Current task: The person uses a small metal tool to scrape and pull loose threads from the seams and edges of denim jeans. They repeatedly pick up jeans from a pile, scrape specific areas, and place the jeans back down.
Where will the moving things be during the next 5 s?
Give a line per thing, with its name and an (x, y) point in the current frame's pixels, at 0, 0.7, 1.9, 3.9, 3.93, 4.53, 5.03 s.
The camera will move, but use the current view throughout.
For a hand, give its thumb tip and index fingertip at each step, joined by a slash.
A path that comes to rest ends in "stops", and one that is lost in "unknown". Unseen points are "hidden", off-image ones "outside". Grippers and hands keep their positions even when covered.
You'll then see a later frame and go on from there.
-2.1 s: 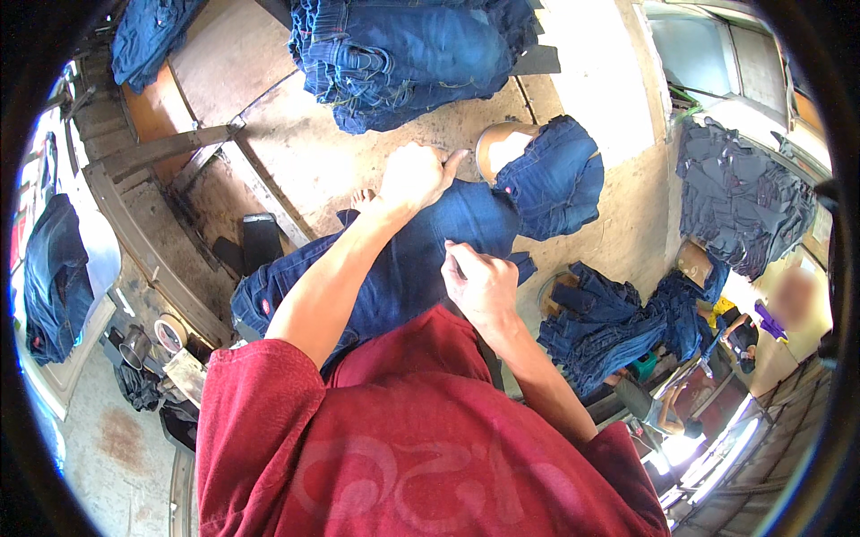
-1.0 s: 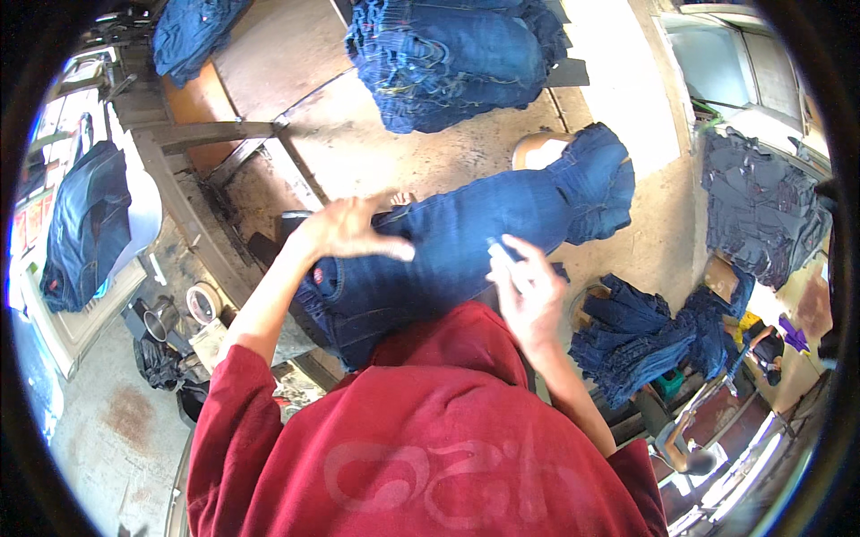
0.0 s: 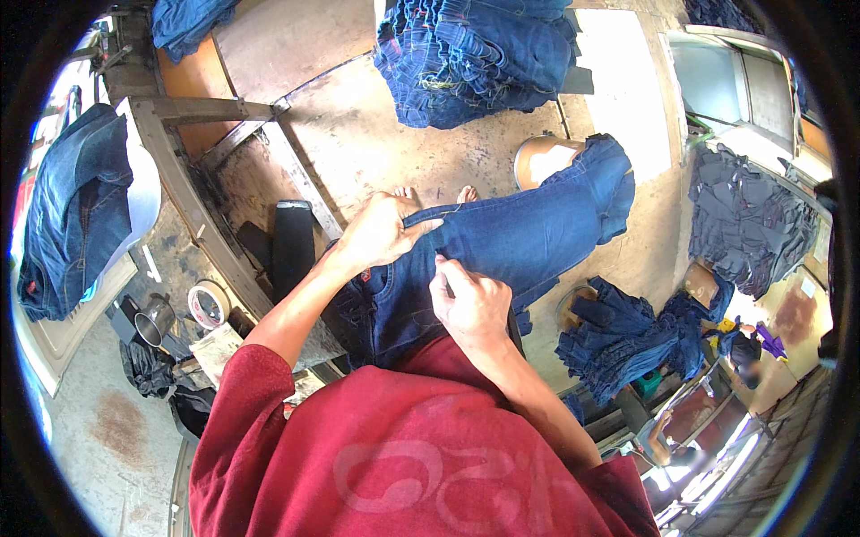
small metal scraping tool: (441, 260) (444, 258) (446, 263) (530, 271) (530, 271) (507, 294) (513, 297)
left hand: (435, 226)/(414, 229) (433, 224)/(415, 226) (431, 219)/(416, 221) (406, 321)/(398, 289) (404, 312)/(402, 284) (410, 314)/(416, 278) (398, 314)/(406, 276)
right hand: (441, 268)/(441, 263) (442, 262)/(443, 254) (447, 275)/(447, 272) (524, 277)/(530, 255) (524, 278)/(527, 261) (500, 298)/(500, 283) (506, 298)/(504, 285)

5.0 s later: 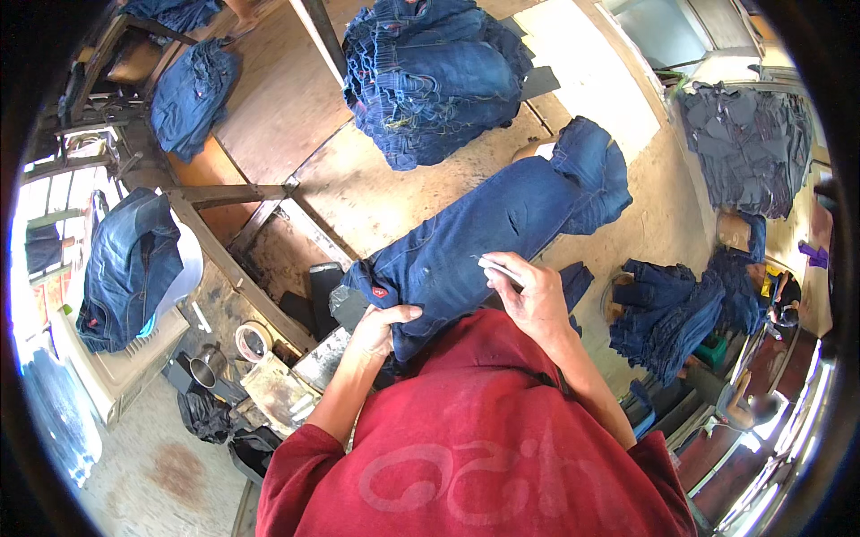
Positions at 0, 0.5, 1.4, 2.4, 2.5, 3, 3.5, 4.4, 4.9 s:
small metal scraping tool: (497, 267) (454, 294) (461, 255) (518, 191) (538, 192) (538, 195) (512, 198) (515, 245) (589, 211)
blue denim jeans: (454, 246) (454, 248) (453, 247) (458, 255) (469, 248) (483, 239) (488, 224) (502, 216) (488, 232)
left hand: (411, 315)/(413, 284) (412, 317)/(413, 295) (420, 320)/(421, 295) (411, 262)/(404, 254) (426, 251)/(411, 246) (477, 287)/(468, 279) (498, 245)/(484, 239) (502, 272)/(506, 255) (473, 323)/(458, 284)
right hand: (492, 269)/(487, 259) (457, 290)/(465, 290) (449, 276)/(456, 273) (509, 194)/(512, 196) (525, 188)/(527, 192) (525, 203)/(528, 198) (510, 228)/(519, 196) (523, 254)/(523, 246) (570, 208)/(574, 216)

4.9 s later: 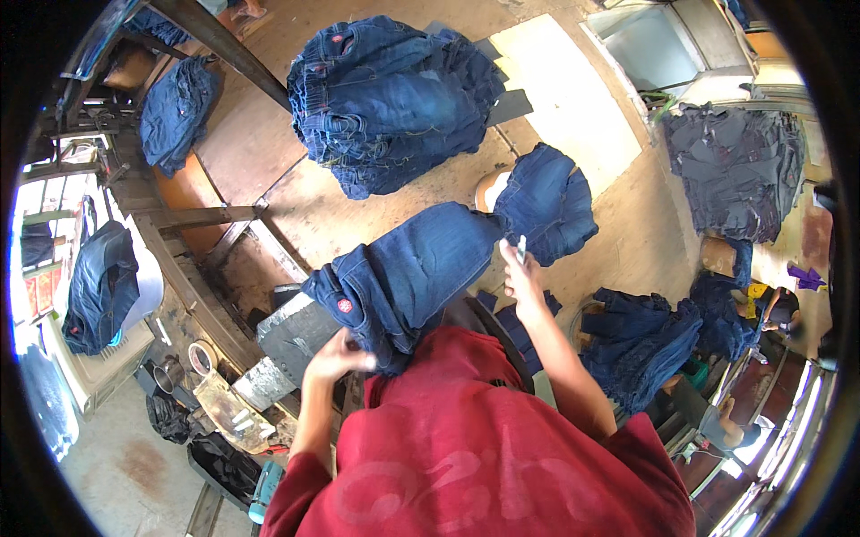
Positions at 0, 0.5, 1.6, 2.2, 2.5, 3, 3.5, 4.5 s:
small metal scraping tool: (521, 250) hidden (438, 301) (371, 282) (499, 214) (498, 201) (380, 276) (390, 289)
blue denim jeans: (410, 271) (474, 207) (373, 296) (371, 289) (387, 291) (391, 283) stops
left hand: (383, 361)/(379, 321) (466, 295)/(464, 271) (303, 286)/(257, 274) (392, 212)/(364, 223) (399, 227)/(375, 244) (405, 209)/(379, 215) (394, 201)/(380, 193) (390, 201)/(381, 195)
right hand: (498, 247)/(506, 255) (560, 118)/(563, 136) (431, 305)/(431, 290) (375, 290)/(370, 279) (467, 223)/(485, 213) (482, 202)/(497, 215) (384, 285)/(381, 274) (399, 303)/(391, 293)

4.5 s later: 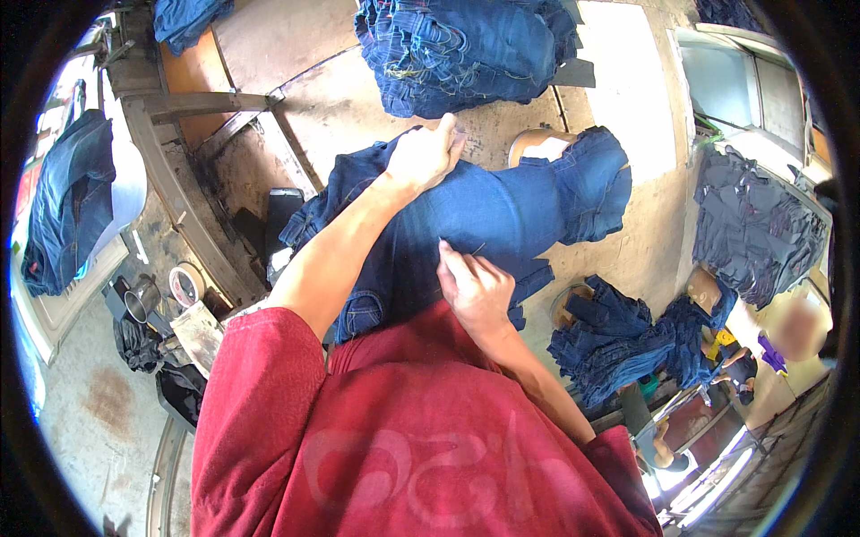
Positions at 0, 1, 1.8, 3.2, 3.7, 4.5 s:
small metal scraping tool: (445, 247) (455, 264) (457, 248) (455, 236) (477, 292) (447, 290)
left hand: (461, 140)/(452, 129) (462, 138)/(450, 127) (462, 141)/(450, 128) (392, 302)/(385, 271) (421, 307)/(428, 273) (409, 319)/(415, 289)
right hand: (450, 265)/(446, 253) (454, 266)/(452, 254) (455, 261)/(455, 251) (437, 247)/(467, 233) (479, 302)/(484, 296) (450, 322)/(456, 311)

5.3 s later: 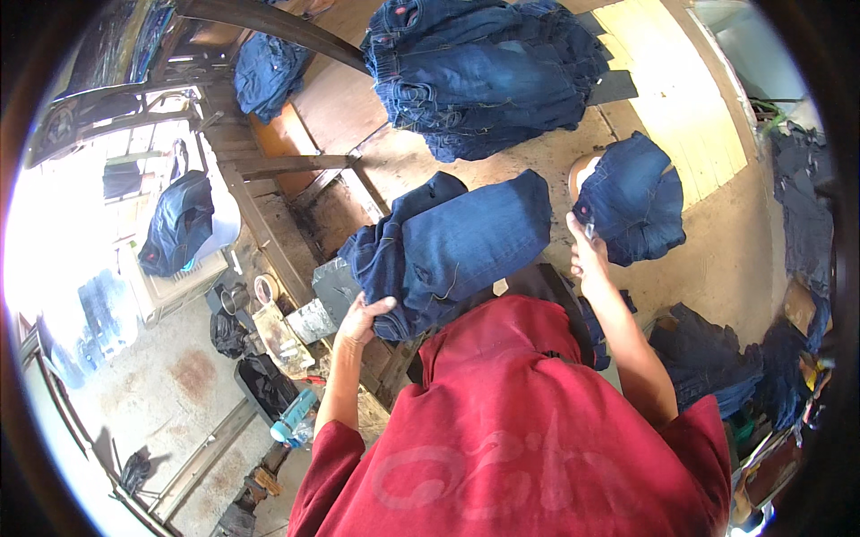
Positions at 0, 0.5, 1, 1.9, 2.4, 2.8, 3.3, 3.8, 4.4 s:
small metal scraping tool: (590, 231) hidden hidden (638, 240) (679, 237) (630, 212) (500, 316) (589, 288) (727, 230)
blue denim jeans: (443, 248) (560, 209) (506, 53) (476, 81) stops
blue denim jeans: (632, 197) (632, 197) (632, 197) (631, 198) (641, 192) (598, 157) (498, 233) (460, 247) (507, 234)
left hand: (388, 304)/(389, 284) (479, 222)/(475, 200) (396, 56)/(368, 52) (520, 167)/(516, 143) (659, 203)/(657, 211) (595, 132)/(608, 137) (439, 218)/(446, 206) (314, 260)/(304, 263) (563, 270)/(563, 216)
right hand: (561, 217)/(564, 231) (708, 168)/(706, 186) (716, 167)/(714, 178) (632, 234)/(636, 232) (654, 231)/(670, 224) (593, 210)/(625, 201) (489, 311)/(501, 298) (570, 233)/(561, 236) (688, 181)/(692, 177)

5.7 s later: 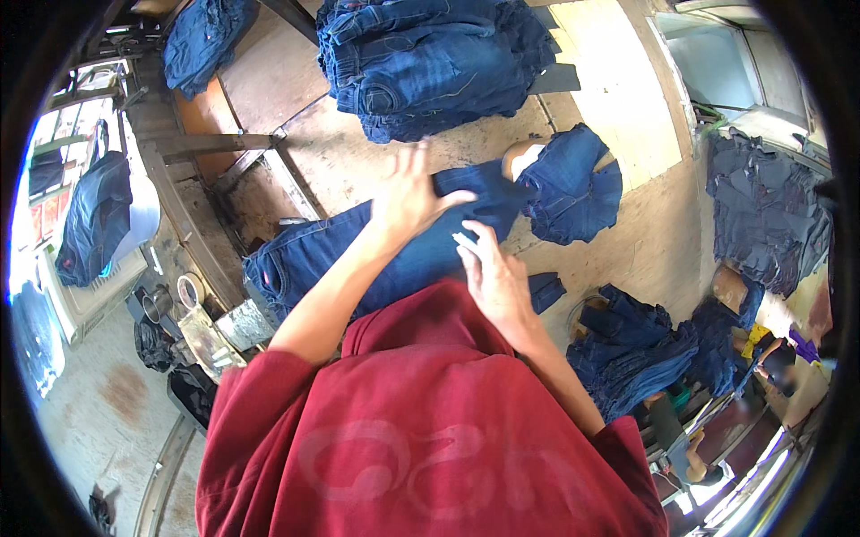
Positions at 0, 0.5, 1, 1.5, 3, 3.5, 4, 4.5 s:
small metal scraping tool: (466, 243) (441, 230) (428, 196) (438, 216) (438, 208) (441, 214) (445, 211) (533, 226)
left hand: (448, 199)/(401, 162) (467, 148)/(437, 158) (466, 145)/(443, 157) (465, 146)/(447, 160) (463, 144)/(446, 160) (462, 145)/(446, 160) (462, 145)/(444, 160) (442, 151)/(415, 157)
right hand: (469, 247)/(470, 231) (443, 235)/(444, 218) (430, 210)/(429, 196) (440, 229)/(438, 214) (442, 220)/(441, 217) (443, 223)/(442, 218) (445, 217)/(446, 218) (514, 210)/(519, 209)

